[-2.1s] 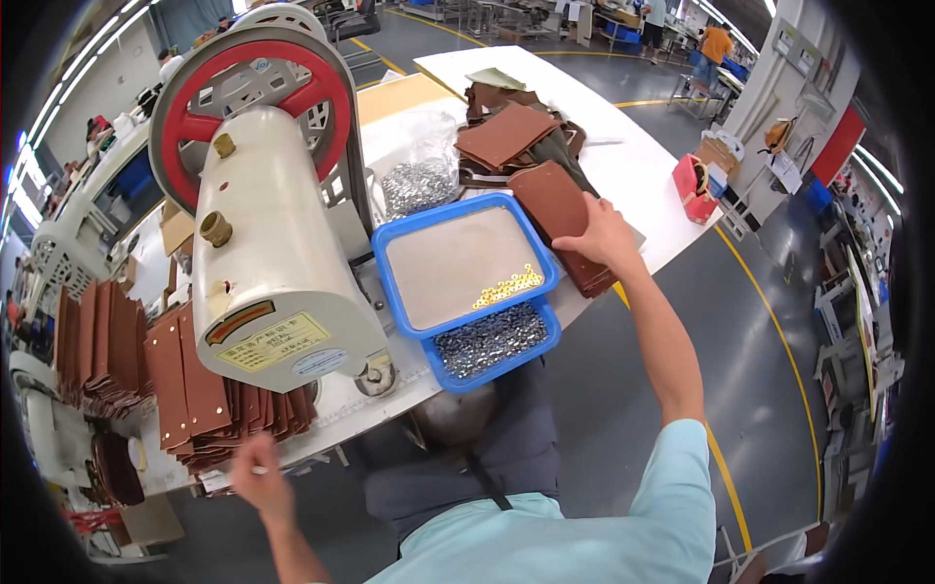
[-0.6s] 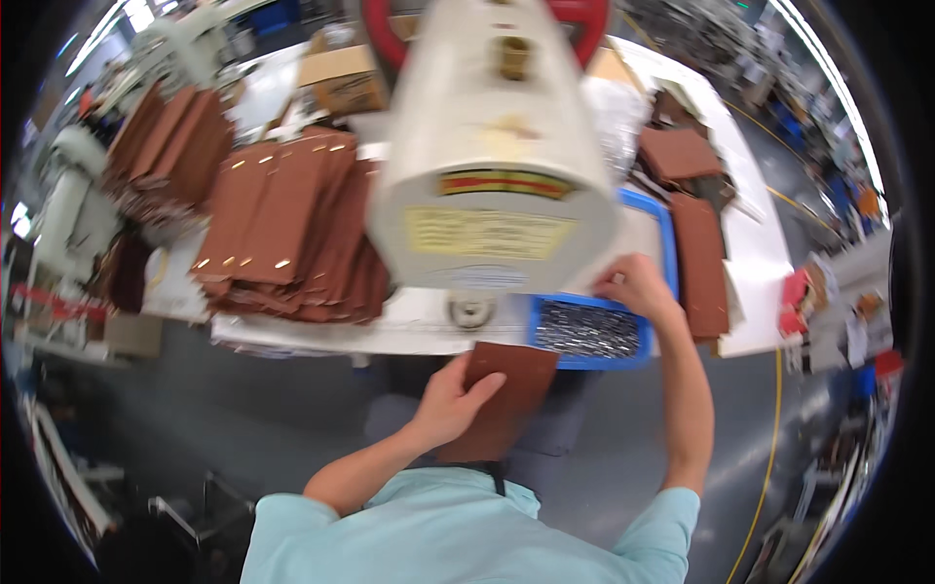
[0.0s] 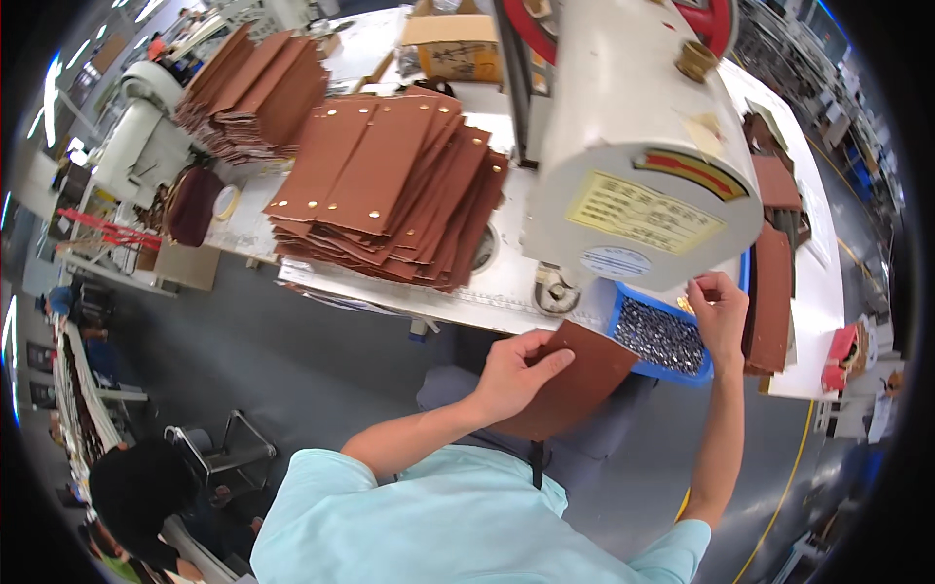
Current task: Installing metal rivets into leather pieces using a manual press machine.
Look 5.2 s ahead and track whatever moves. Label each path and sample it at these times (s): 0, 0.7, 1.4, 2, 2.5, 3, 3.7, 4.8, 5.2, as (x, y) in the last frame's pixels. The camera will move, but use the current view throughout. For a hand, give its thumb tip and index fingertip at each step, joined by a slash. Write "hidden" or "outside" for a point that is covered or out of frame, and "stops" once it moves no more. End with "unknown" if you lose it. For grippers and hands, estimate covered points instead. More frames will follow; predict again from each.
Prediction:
brown leather panel with white backing: (567, 384) (570, 408) (575, 421) (567, 407) (553, 400) (552, 398) (580, 431) (570, 416) (565, 388)
left hand: (566, 354)/(572, 343) (576, 383)/(589, 367) (567, 415)/(572, 403) (555, 431)/(565, 427) (559, 438)/(571, 431) (561, 431)/(572, 427) (556, 432)/(568, 425) (552, 416)/(577, 382) (540, 395)/(560, 381)
right hand: (687, 291)/(690, 292) (592, 391)/(599, 383) (628, 346)/(629, 333) (635, 349)/(639, 342) (582, 428)/(578, 417) (583, 425)/(579, 413) (566, 440)/(576, 411) (634, 371)/(637, 353) (700, 290)/(702, 286)

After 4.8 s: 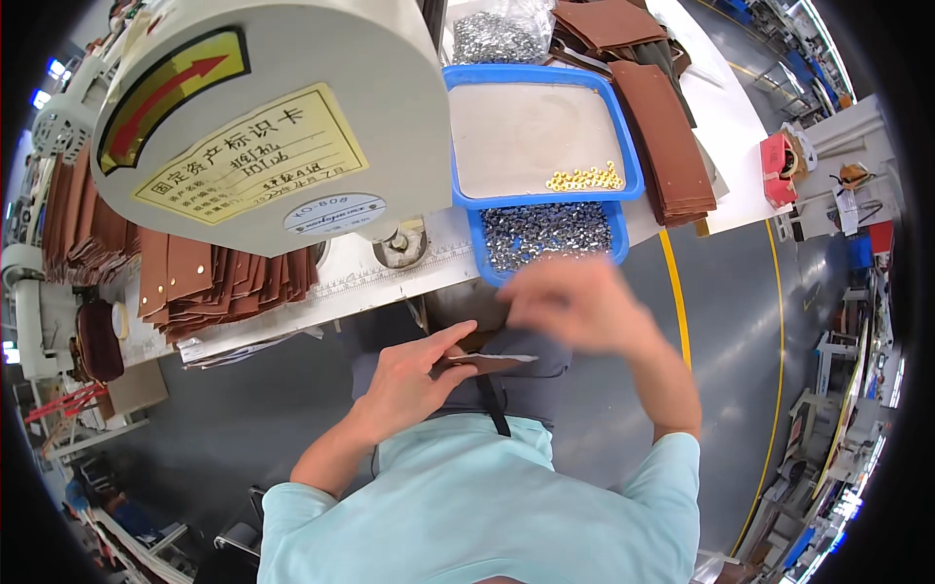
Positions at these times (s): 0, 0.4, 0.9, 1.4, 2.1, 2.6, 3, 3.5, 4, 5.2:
brown leather panel with white backing: (485, 362) (464, 336) (459, 341) (470, 371) (486, 346) (483, 351) (482, 375) (486, 406) (493, 411) (478, 394)
left hand: (467, 369)/(474, 324) (441, 355)/(453, 332) (439, 347)/(450, 308) (460, 358)/(474, 326) (472, 374)/(471, 365) (464, 397)/(459, 398) (472, 405)/(467, 405) (481, 406)/(468, 408) (484, 407)/(472, 408) (477, 411)/(474, 390)
right hand: (531, 287)/(524, 267) (584, 163)/(586, 158) (574, 172)/(578, 172) (489, 349)/(488, 339) (541, 250)/(538, 236) (542, 239)/(543, 233) (505, 374)/(496, 364) (500, 402)/(490, 396) (498, 406)/(493, 403) (482, 402)/(486, 386)

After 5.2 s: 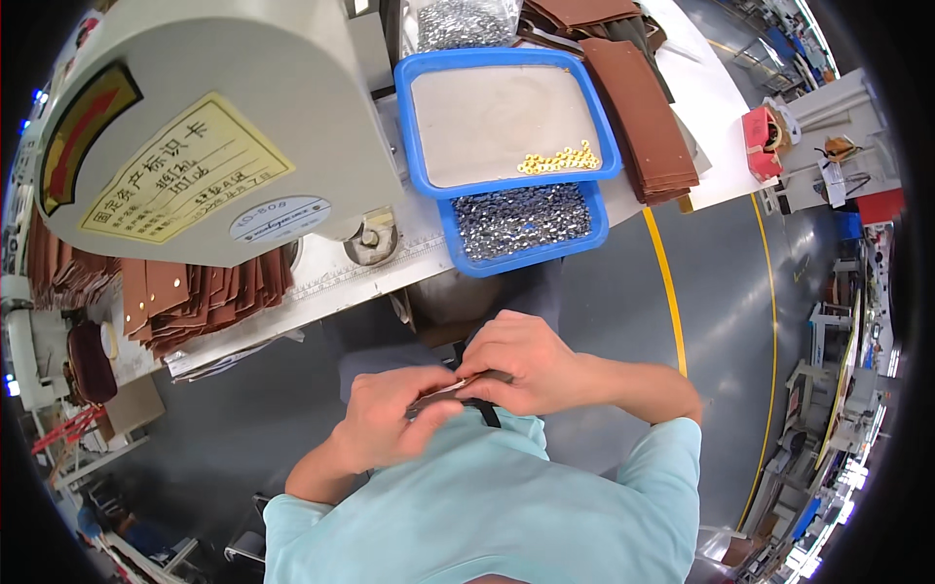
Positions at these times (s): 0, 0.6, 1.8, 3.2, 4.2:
brown leather panel with white backing: (459, 388) (455, 339) (451, 324) (485, 352) (449, 338)
left hand: (459, 406)/(454, 385) (386, 357)/(378, 337) (435, 295)/(441, 273) (459, 354)/(461, 333) (460, 367)/(464, 360)
right hand: (463, 397)/(466, 380) (528, 323)/(525, 305) (544, 139)/(547, 137) (515, 251)/(514, 233) (494, 343)/(486, 338)

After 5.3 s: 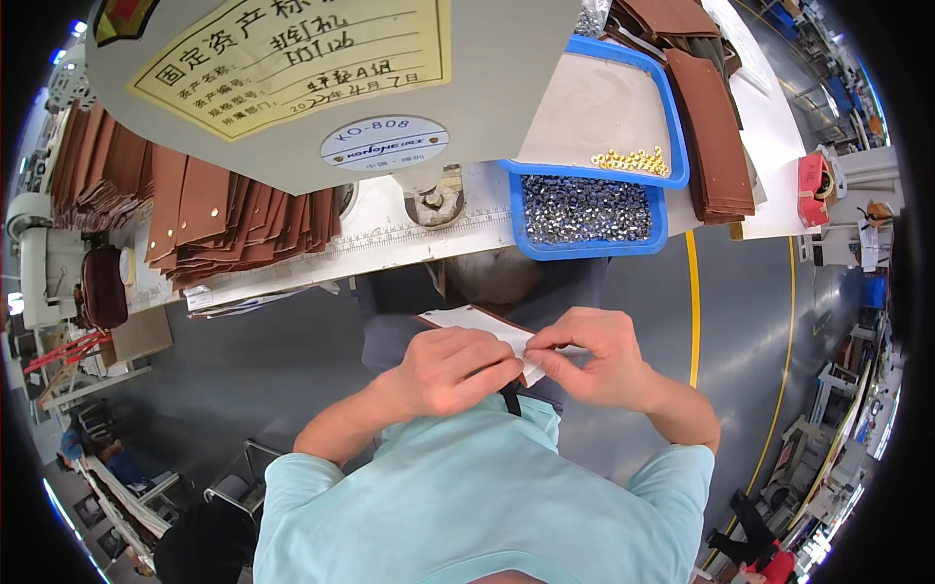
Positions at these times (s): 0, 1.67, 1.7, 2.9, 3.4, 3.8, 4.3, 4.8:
brown leather panel with white backing: (491, 331) (484, 322) (484, 322) (487, 334) (480, 328) (485, 342) (488, 346) (519, 363)
left hand: (506, 371)/(511, 361) (506, 368)/(514, 362) (506, 368)/(514, 361) (504, 373)/(505, 376) (504, 371)/(507, 379) (502, 373)/(504, 379) (498, 380)/(506, 372) (509, 374)/(509, 366)
right hand: (539, 352)/(533, 346) (537, 344)/(539, 336) (537, 344)/(540, 337) (539, 358)/(534, 349) (536, 369)/(530, 361) (527, 370)/(524, 365) (529, 369)/(525, 366) (522, 392)/(525, 366)

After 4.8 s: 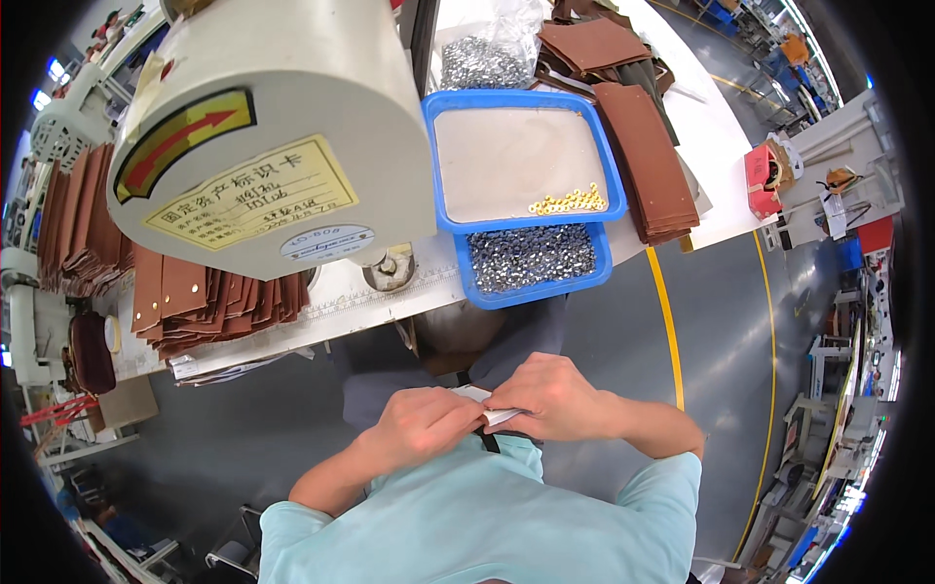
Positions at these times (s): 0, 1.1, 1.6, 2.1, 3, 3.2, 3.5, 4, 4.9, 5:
brown leather panel with white backing: (485, 406) (473, 395) (447, 372) (450, 361) (454, 372) (466, 364) (458, 357) (467, 369) (461, 392) (459, 390)
left hand: (478, 417)/(475, 410) (476, 409)/(483, 355) (428, 376)/(445, 339) (426, 371)/(419, 316) (457, 388)/(464, 364) (456, 391)/(460, 370) (456, 392)/(458, 382) (453, 405)/(455, 412) (458, 413)/(464, 407) (459, 415)/(465, 408)
right hand: (492, 431)/(491, 407) (475, 410)/(476, 391) (550, 195)/(550, 191) (524, 271)/(524, 266) (467, 374)/(466, 364) (509, 288)/(506, 278) (521, 258)/(521, 254) (525, 255)/(529, 249) (489, 405)/(481, 405) (489, 412)/(483, 411)

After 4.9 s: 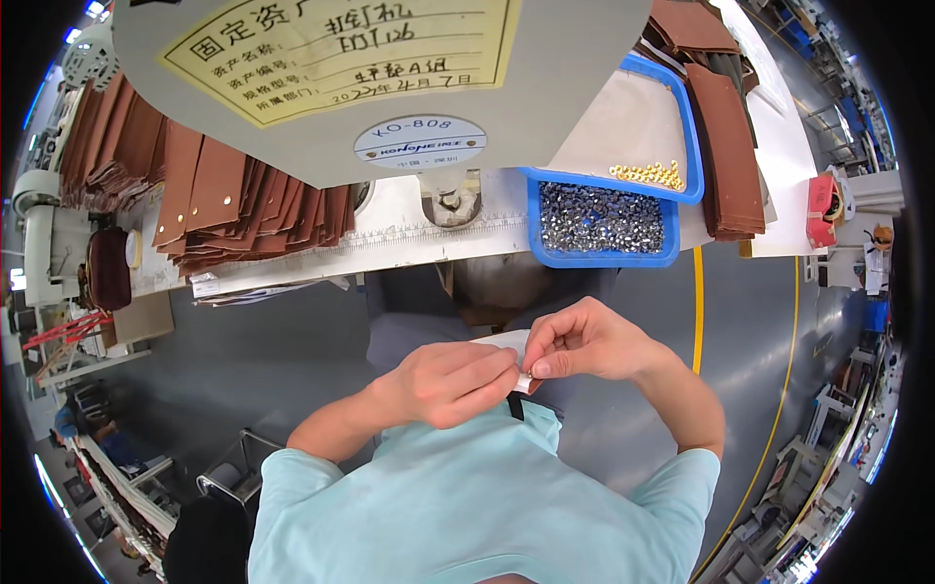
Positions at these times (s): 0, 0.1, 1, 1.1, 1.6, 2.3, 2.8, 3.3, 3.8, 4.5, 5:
brown leather panel with white backing: (508, 350) (505, 348) (491, 324) (494, 326) (534, 335) (517, 336) (506, 348) (471, 312) (386, 305) (128, 220) (188, 168)
left hand: (499, 373)/(509, 367) (500, 374)/(510, 368) (494, 363)/(504, 355) (498, 357)/(508, 348) (523, 342)/(527, 332) (531, 381)/(530, 333) (501, 341)/(500, 305) (402, 297)/(396, 278) (371, 333)/(342, 289) (109, 241)/(126, 218) (150, 180)/(148, 180)
right hand: (537, 370)/(526, 368) (534, 377)/(527, 374) (526, 363)/(519, 354) (529, 357)/(523, 348) (535, 358)/(538, 333) (528, 359)/(533, 343) (532, 365)/(530, 322) (559, 319)/(557, 308) (445, 348)/(436, 330) (487, 335)/(475, 308) (527, 337)/(520, 315)

